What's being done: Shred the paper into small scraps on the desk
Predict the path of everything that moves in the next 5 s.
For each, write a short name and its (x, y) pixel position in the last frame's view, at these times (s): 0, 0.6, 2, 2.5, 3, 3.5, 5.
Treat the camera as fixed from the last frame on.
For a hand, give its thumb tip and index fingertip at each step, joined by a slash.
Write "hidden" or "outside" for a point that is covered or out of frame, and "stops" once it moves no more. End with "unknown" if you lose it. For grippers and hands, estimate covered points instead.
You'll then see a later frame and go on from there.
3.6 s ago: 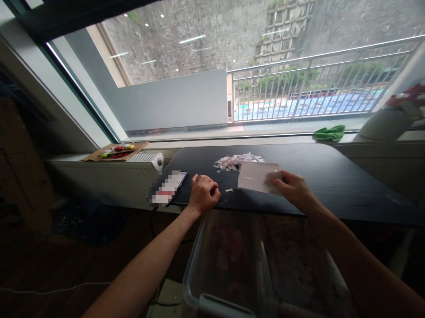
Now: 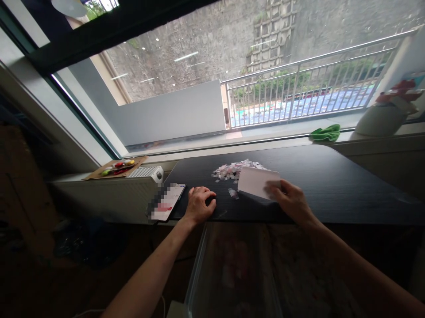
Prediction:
left hand: (213, 200)/(215, 197) (212, 199)/(214, 199) (212, 223)/(212, 230) (211, 221)/(208, 229) (204, 207)/(199, 214) (207, 229)/(203, 232) (179, 173)/(181, 173)

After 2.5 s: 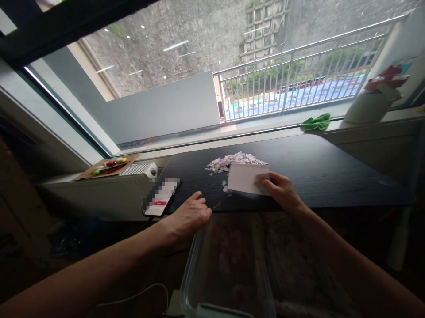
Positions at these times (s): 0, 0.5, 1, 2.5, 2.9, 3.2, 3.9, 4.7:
left hand: (206, 213)/(203, 221) (197, 200)/(193, 206) (202, 221)/(198, 224) (171, 168)/(174, 168) (196, 214)/(201, 207) (198, 212)/(195, 217) (169, 169)/(175, 170) (197, 193)/(200, 190)

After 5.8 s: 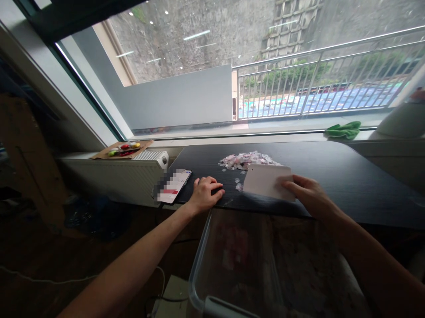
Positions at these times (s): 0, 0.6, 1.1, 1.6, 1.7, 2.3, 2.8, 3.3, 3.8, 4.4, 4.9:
white plastic scraper card: (268, 182) (272, 182) (278, 181) (272, 181) (270, 181) (262, 182) (258, 183) (266, 183) (259, 188) (256, 181) (256, 185)
left hand: (220, 191)/(221, 187) (224, 189)/(225, 194) (188, 185)/(185, 188) (167, 155)/(164, 154) (179, 163)/(182, 159) (225, 197)/(234, 191) (220, 189)/(224, 189) (218, 189)/(221, 187) stops
right hand: (280, 183)/(275, 181) (284, 183)/(279, 180) (291, 182)/(286, 179) (285, 182)/(279, 180) (283, 182)/(277, 179) (276, 183)/(270, 182) (270, 183)/(264, 182) (278, 183)/(271, 180) (268, 189)/(266, 187) (265, 182)/(264, 181) (265, 186)/(263, 184)

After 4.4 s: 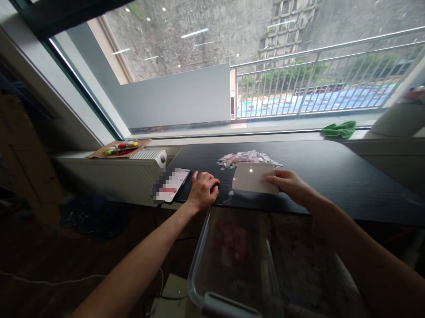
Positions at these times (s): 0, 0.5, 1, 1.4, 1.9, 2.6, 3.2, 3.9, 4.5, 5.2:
white plastic scraper card: (254, 178) (254, 182) (251, 181) (248, 188) (254, 185) (260, 167) (261, 170) (254, 179) (258, 187) (257, 191)
right hand: (263, 179)/(262, 178) (262, 183)/(261, 181) (259, 182)/(258, 180) (257, 187)/(254, 185) (263, 183)/(261, 182) (270, 170)/(266, 168) (271, 171)/(269, 169) (262, 182)/(263, 175) (266, 189)/(267, 182) (265, 193)/(265, 185)

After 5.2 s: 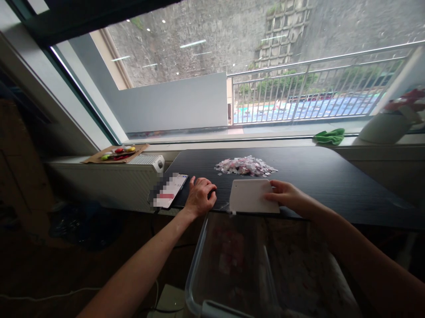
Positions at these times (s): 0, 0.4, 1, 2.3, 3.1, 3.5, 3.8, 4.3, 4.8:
white plastic scraper card: (254, 196) (252, 200) (262, 163) (262, 186) (263, 194) (262, 188) (263, 187) (281, 191) (317, 200)
left hand: (213, 192)/(216, 191) (213, 192)/(217, 191) (212, 192)/(216, 192) (212, 192)/(216, 191) (213, 192)/(216, 191) (213, 192)/(216, 191) (218, 193)/(223, 193) (222, 197)/(228, 195) (262, 211)/(267, 208)
right hand: (261, 198)/(261, 190) (264, 203)/(264, 197) (275, 164)/(269, 164) (277, 189)/(271, 187) (276, 196)/(274, 197) (274, 192)/(272, 192) (274, 192)/(273, 191) (294, 196)/(298, 199) (332, 201)/(328, 201)

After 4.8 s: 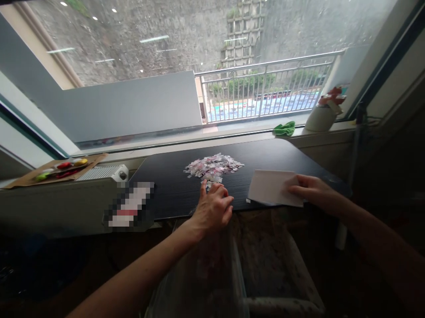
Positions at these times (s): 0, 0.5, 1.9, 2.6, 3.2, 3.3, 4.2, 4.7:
white plastic scraper card: (275, 188) (278, 196) (226, 197) (230, 182) (232, 180) (230, 182) (230, 181) (225, 182)
left hand: (230, 207)/(234, 204) (236, 222)/(244, 217) (198, 216)/(199, 211) (201, 216)/(202, 215) (199, 220)/(200, 220) (196, 207)/(198, 207) (196, 196)/(207, 191) (195, 195)/(203, 194)
right hand: (286, 187)/(283, 187) (287, 195)/(283, 193) (236, 197)/(231, 193) (240, 184)/(236, 181) (241, 182)/(238, 178) (240, 183)/(237, 179) (241, 182)/(238, 181) (235, 184)/(233, 183)

